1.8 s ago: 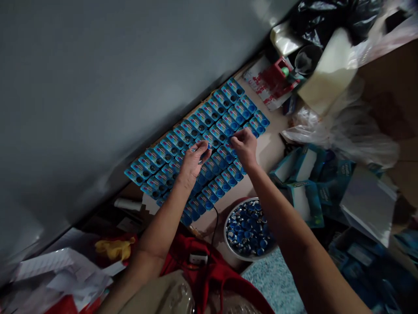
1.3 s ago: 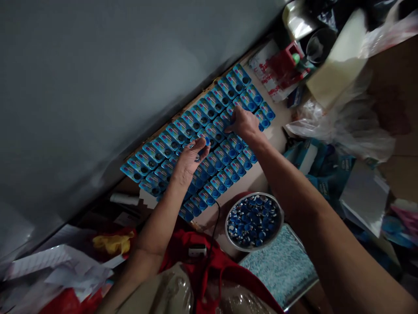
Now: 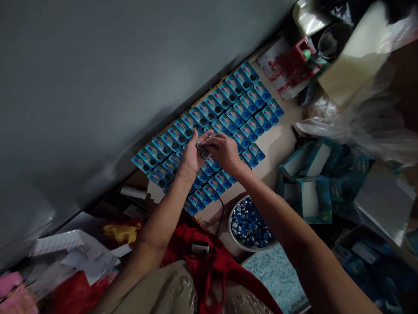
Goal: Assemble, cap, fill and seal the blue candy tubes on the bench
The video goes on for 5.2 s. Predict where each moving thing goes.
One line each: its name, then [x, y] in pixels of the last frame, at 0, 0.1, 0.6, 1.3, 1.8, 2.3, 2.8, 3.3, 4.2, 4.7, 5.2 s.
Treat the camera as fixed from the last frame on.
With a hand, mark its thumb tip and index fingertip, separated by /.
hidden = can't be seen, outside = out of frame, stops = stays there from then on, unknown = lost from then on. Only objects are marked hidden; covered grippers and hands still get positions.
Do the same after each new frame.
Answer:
handful of blue and silver caps: [204, 151] [201, 146] [190, 141] [188, 150] [189, 147] [192, 152] hidden hidden hidden hidden hidden
handful of blue and silver caps: hidden hidden hidden hidden hidden hidden hidden hidden [257, 208] [263, 208] [221, 198]
left hand: [198, 125]/[212, 130] [197, 124]/[210, 129] [177, 120]/[195, 119] [186, 132]/[193, 137] [191, 149]/[195, 140] [198, 154]/[201, 138] [198, 151]/[202, 139] [231, 179]/[230, 168] [260, 193]/[260, 200] [266, 200]/[270, 201] [224, 189]/[226, 190]
right hand: [209, 146]/[204, 145] [213, 143]/[208, 142] [216, 126]/[221, 126] [215, 144]/[211, 143] [213, 138]/[213, 132] [198, 154]/[192, 150] [208, 143]/[206, 144] [230, 164]/[230, 159] [263, 205]/[257, 203] [288, 228]/[284, 218] [258, 197]/[256, 186]

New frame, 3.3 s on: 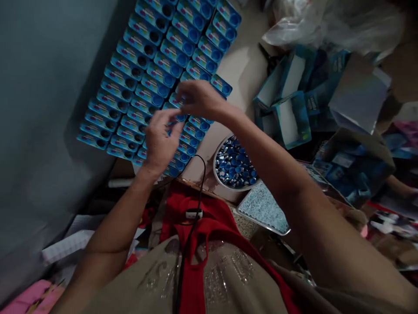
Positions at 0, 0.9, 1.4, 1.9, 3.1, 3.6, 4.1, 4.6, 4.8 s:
handful of blue and silver caps: hidden [236, 154] [240, 151] [192, 154] [155, 160] [137, 161] [143, 159] [135, 166] [131, 168]
left hand: [188, 125]/[185, 115] [234, 139]/[237, 146] [241, 142]/[244, 142] [192, 143]/[194, 143] [152, 146]/[149, 148] [131, 147]/[130, 144] [138, 147]/[131, 140] [120, 156]/[125, 147] [128, 162]/[127, 148]
right hand: [185, 112]/[185, 106] [239, 149]/[234, 150] [263, 160]/[259, 152] [223, 135]/[219, 125] [152, 151]/[144, 153] [153, 122]/[152, 120] [143, 152]/[144, 147] [148, 132]/[146, 131] [148, 131]/[144, 125]

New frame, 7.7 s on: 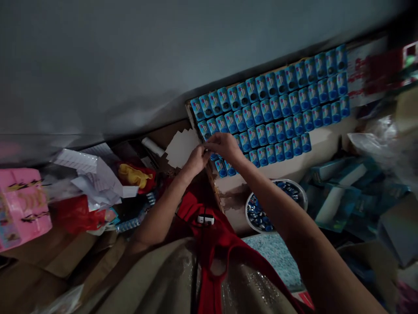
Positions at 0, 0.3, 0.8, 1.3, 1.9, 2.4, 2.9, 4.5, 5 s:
handful of blue and silver caps: [202, 148] [203, 147] [190, 146] [194, 136] [178, 137] hidden hidden hidden hidden
right hand: [208, 146]/[207, 145] [212, 145]/[208, 141] [211, 133]/[210, 130] [200, 125]/[194, 128] [195, 112]/[193, 113] [210, 110]/[206, 111] [215, 110]/[216, 108] [313, 197]/[310, 189] [295, 206]/[293, 199]

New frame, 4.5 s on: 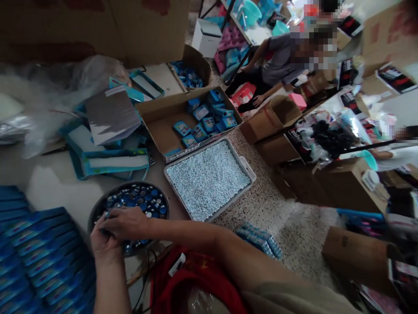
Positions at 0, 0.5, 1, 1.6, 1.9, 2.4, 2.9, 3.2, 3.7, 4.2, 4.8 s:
handful of blue and silver caps: hidden [129, 232] [132, 232] outside outside outside outside outside outside outside outside
right hand: [104, 230]/[100, 228] [134, 221]/[130, 220] [144, 225]/[142, 221] outside outside outside outside outside outside outside outside

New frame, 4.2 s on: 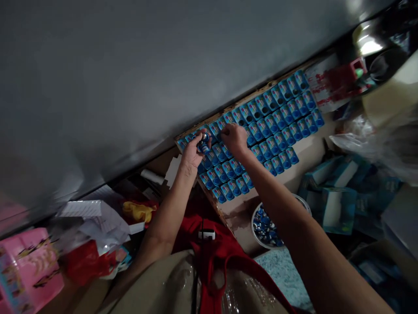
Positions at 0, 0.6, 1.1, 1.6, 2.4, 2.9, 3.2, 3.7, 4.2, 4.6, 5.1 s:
handful of blue and silver caps: [204, 144] [198, 146] [197, 146] [210, 141] [201, 153] [219, 140] [218, 143] [228, 149] [231, 138] [228, 146] [236, 138]
left hand: [203, 134]/[204, 132] [198, 137]/[200, 135] [190, 135]/[200, 133] [204, 128]/[212, 127] [195, 142]/[204, 140] [212, 128]/[222, 126] [210, 130]/[223, 129] [220, 135]/[232, 138] [223, 124]/[234, 125] [222, 130]/[235, 133] [235, 126]/[242, 126]
right hand: [225, 134]/[222, 134] [221, 143]/[217, 140] [218, 148]/[215, 144] [228, 127]/[230, 126] [228, 175]/[224, 176] [237, 122]/[235, 119] [237, 121]/[235, 119] [237, 133]/[231, 132] [242, 118]/[244, 113] [238, 142]/[229, 140] [249, 127]/[245, 126]

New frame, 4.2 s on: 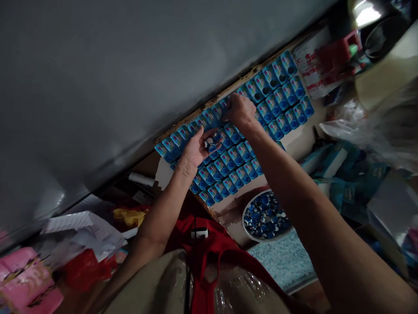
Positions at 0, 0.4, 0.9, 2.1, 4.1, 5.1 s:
handful of blue and silver caps: [212, 141] [210, 150] [217, 141] [225, 137] [216, 132] [237, 105]
left hand: [202, 127]/[214, 127] [202, 134]/[215, 136] [215, 128]/[222, 128] [227, 131]/[232, 125] [220, 114]/[230, 115] [237, 87]/[250, 91]
right hand: [224, 116]/[225, 111] [219, 146]/[209, 145] [228, 129]/[225, 128] [241, 122]/[236, 118] [242, 91]/[249, 94] [254, 96]/[256, 91]

